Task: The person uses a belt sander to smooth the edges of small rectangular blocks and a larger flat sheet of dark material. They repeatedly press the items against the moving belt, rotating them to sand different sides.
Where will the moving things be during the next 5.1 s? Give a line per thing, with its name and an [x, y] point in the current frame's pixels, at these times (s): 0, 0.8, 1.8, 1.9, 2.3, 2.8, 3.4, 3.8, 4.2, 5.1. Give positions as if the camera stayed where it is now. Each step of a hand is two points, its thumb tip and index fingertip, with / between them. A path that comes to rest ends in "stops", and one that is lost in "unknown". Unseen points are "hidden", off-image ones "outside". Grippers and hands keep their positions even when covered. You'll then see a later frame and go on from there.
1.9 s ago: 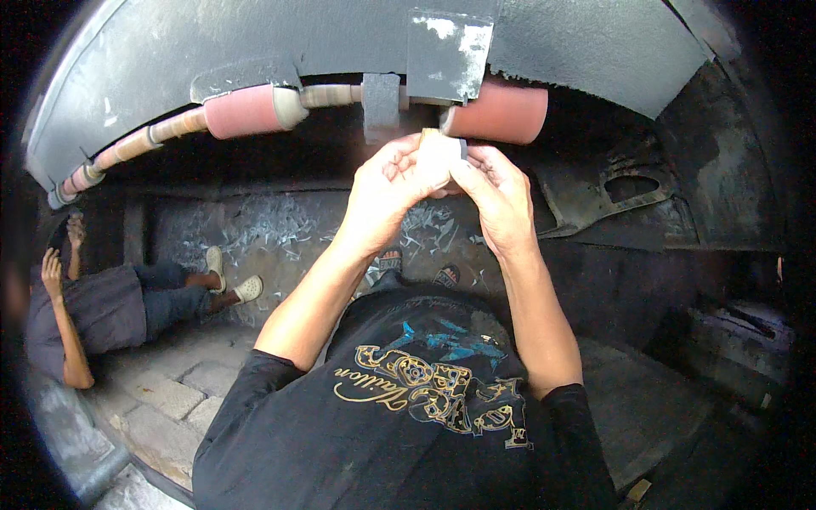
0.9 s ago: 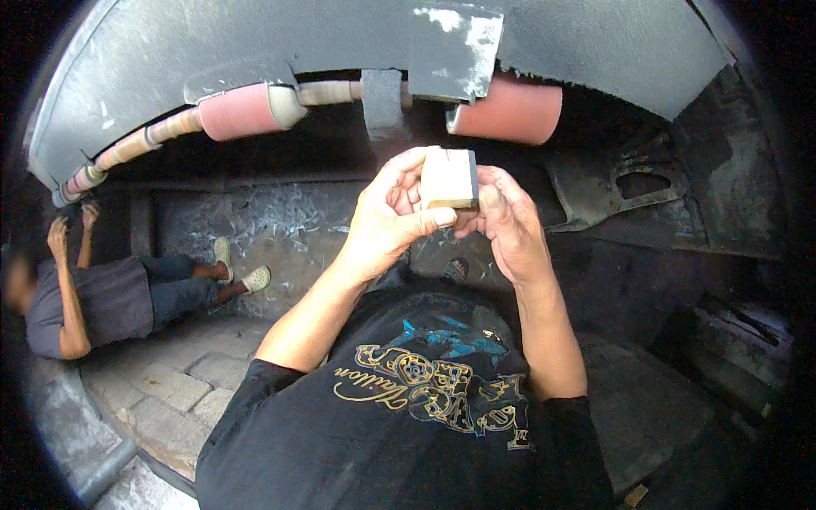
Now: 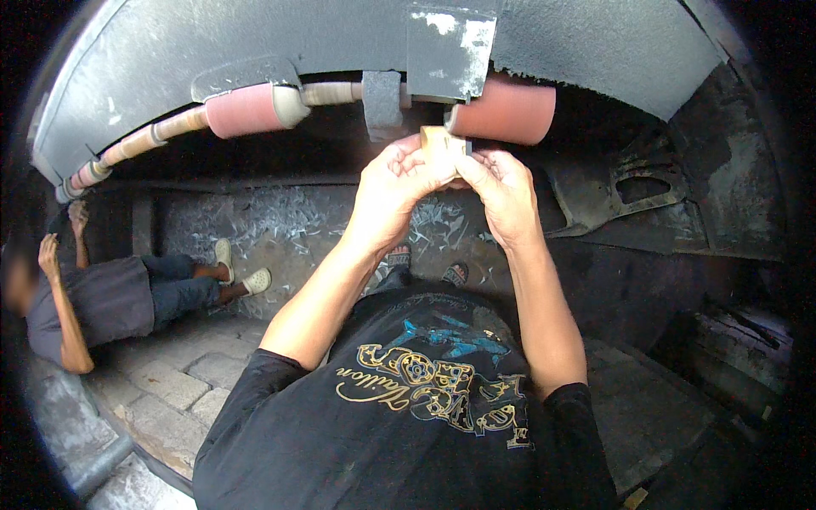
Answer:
small wooden heel block with black rubber face: [445, 152] [446, 168] [444, 153] [447, 160] [454, 167] [449, 171] [449, 159] [452, 171] [444, 195] [464, 170]
left hand: [446, 173]/[438, 139] [443, 191]/[436, 151] [445, 179]/[436, 140] [448, 188]/[436, 142] [457, 201]/[437, 138] [450, 200]/[437, 147] [453, 188]/[445, 142] [457, 211]/[444, 146] [416, 201]/[441, 159] [458, 187]/[452, 155]
right hand: [457, 161]/[458, 154] [472, 176]/[460, 165] [460, 168]/[457, 160] [464, 175]/[460, 159] [471, 191]/[469, 154] [474, 181]/[463, 172] [467, 176]/[463, 157] [470, 202]/[469, 154] [475, 219]/[484, 172] [479, 174]/[469, 161]

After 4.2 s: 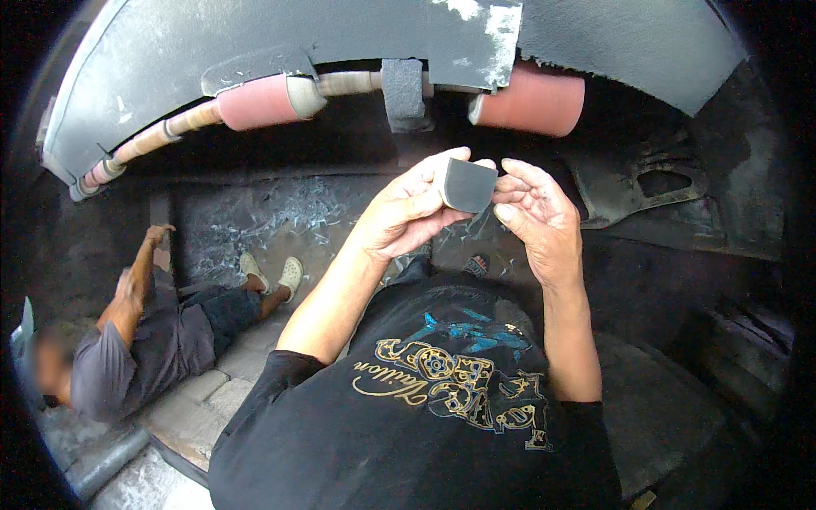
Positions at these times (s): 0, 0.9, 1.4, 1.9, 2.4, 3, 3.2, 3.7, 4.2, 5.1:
small wooden heel block with black rubber face: [467, 186] [486, 160] [493, 167] [488, 158] [489, 175] [496, 171] [490, 173] [494, 166] [481, 166] [469, 163]
left hand: [438, 193]/[464, 149] [481, 178]/[474, 145] [504, 206]/[476, 143] [478, 172]/[477, 154] [501, 213]/[474, 155] [500, 210]/[478, 159] [497, 203]/[466, 150] [496, 200]/[480, 152] [478, 198]/[469, 153] [462, 186]/[454, 139]
right hand: [498, 211]/[507, 163] [503, 165]/[492, 152] [513, 181]/[507, 155] [512, 158]/[499, 147] [509, 185]/[508, 156] [529, 182]/[520, 150] [504, 178]/[509, 164] [508, 174]/[508, 144] [500, 182]/[493, 153] [491, 167]/[486, 150]

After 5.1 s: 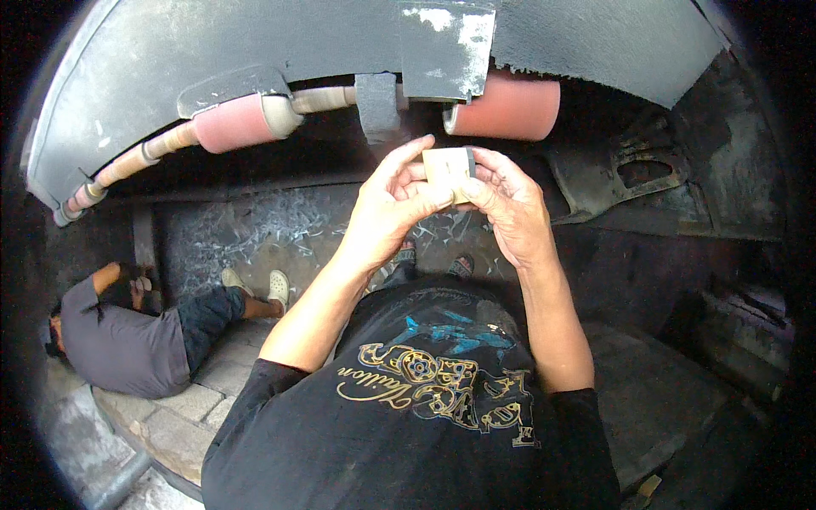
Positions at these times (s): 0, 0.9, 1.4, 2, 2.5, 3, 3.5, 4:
small wooden heel block with black rubber face: [449, 172] [452, 173] [452, 159] [453, 175] [448, 156] [455, 187] [577, 249] [631, 502]
left hand: [443, 196]/[432, 148] [450, 203]/[436, 147] [456, 191]/[438, 141] [457, 206]/[434, 143] [453, 178]/[443, 140] [456, 229]/[440, 162] [479, 263]/[501, 233] [484, 267]/[497, 253]
right hand: [470, 175]/[465, 157] [473, 181]/[463, 169] [468, 173]/[468, 149] [473, 183]/[465, 170] [467, 167]/[467, 150] [483, 213]/[478, 171] [589, 265]/[601, 251] [631, 488]/[635, 499]

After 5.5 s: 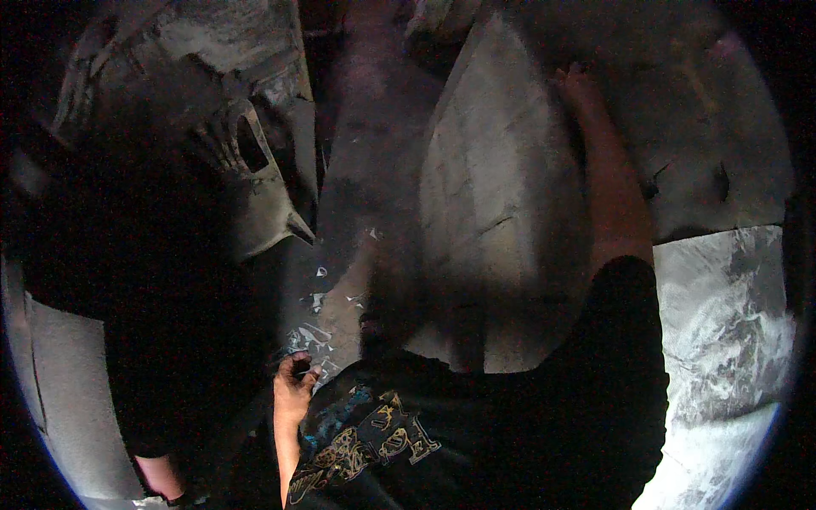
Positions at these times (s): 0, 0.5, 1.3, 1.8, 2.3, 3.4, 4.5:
stack of flat dark rubber sheets: hidden [589, 151] [334, 285] [238, 391] [431, 357] hidden [437, 272]
left hand: [318, 371]/[305, 358] [317, 376]/[309, 366] [330, 392]/[305, 362] [283, 409]/[281, 397] [519, 376]/[525, 364] outside [474, 347]/[481, 333]
right hand: [554, 75]/[570, 74] [565, 120]/[582, 103] [380, 261]/[363, 252] [280, 407]/[278, 396] [435, 357]/[427, 340] [520, 408]/[517, 394] [481, 266]/[440, 265]

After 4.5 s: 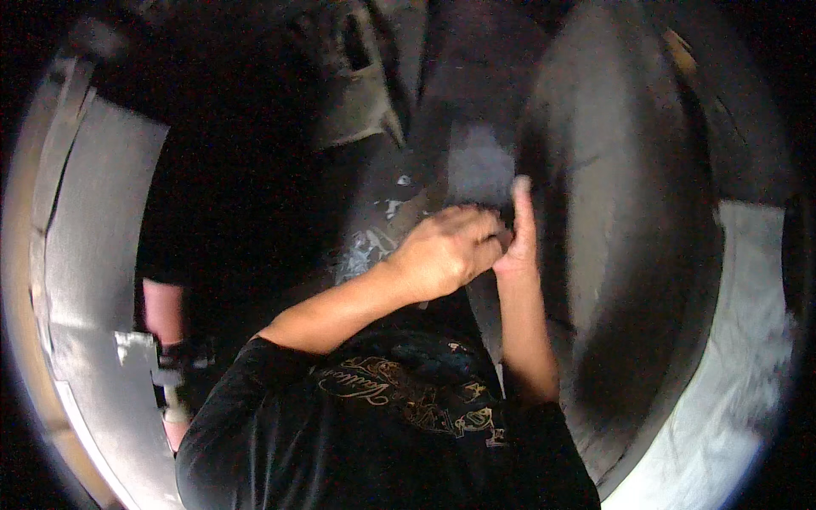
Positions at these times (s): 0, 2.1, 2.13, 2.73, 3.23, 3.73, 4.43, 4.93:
stack of flat dark rubber sheets: [481, 178] [295, 277] [296, 277] [314, 276] [490, 210] [512, 176] [512, 52] [527, 58]
left hand: [496, 259]/[507, 244] [281, 275]/[280, 263] [281, 275]/[280, 263] [298, 311]/[307, 294] [376, 381]/[376, 386] [369, 217]/[370, 220] [394, 111]/[390, 117] [420, 59]/[415, 67]
right hand: [526, 181]/[487, 175] [309, 271]/[313, 275] [311, 270]/[314, 275] [328, 268]/[335, 273] [490, 225]/[486, 211] [496, 164]/[498, 164] [502, 44]/[508, 53] [525, 58]/[533, 64]

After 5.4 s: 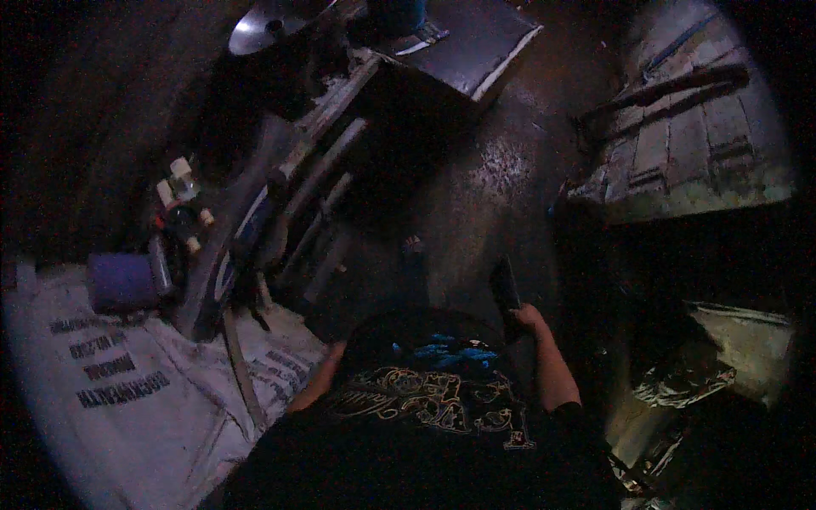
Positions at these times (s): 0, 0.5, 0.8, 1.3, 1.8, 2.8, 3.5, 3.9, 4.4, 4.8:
stack of flat dark rubber sheets: [506, 296] [448, 106] [404, 71] [379, 83] [335, 157] [289, 460] outside outside outside outside
left hand: [346, 351]/[341, 348] [413, 151]/[406, 154] [422, 83]/[420, 84] [392, 95]/[390, 94] [361, 155]/[351, 150] [293, 481]/[298, 466] outside outside outside outside
right hand: [509, 312]/[516, 313] [474, 141]/[471, 146] [441, 97]/[435, 101] [418, 91]/[410, 79] [376, 120]/[378, 133] [305, 433]/[310, 420] outside outside outside outside

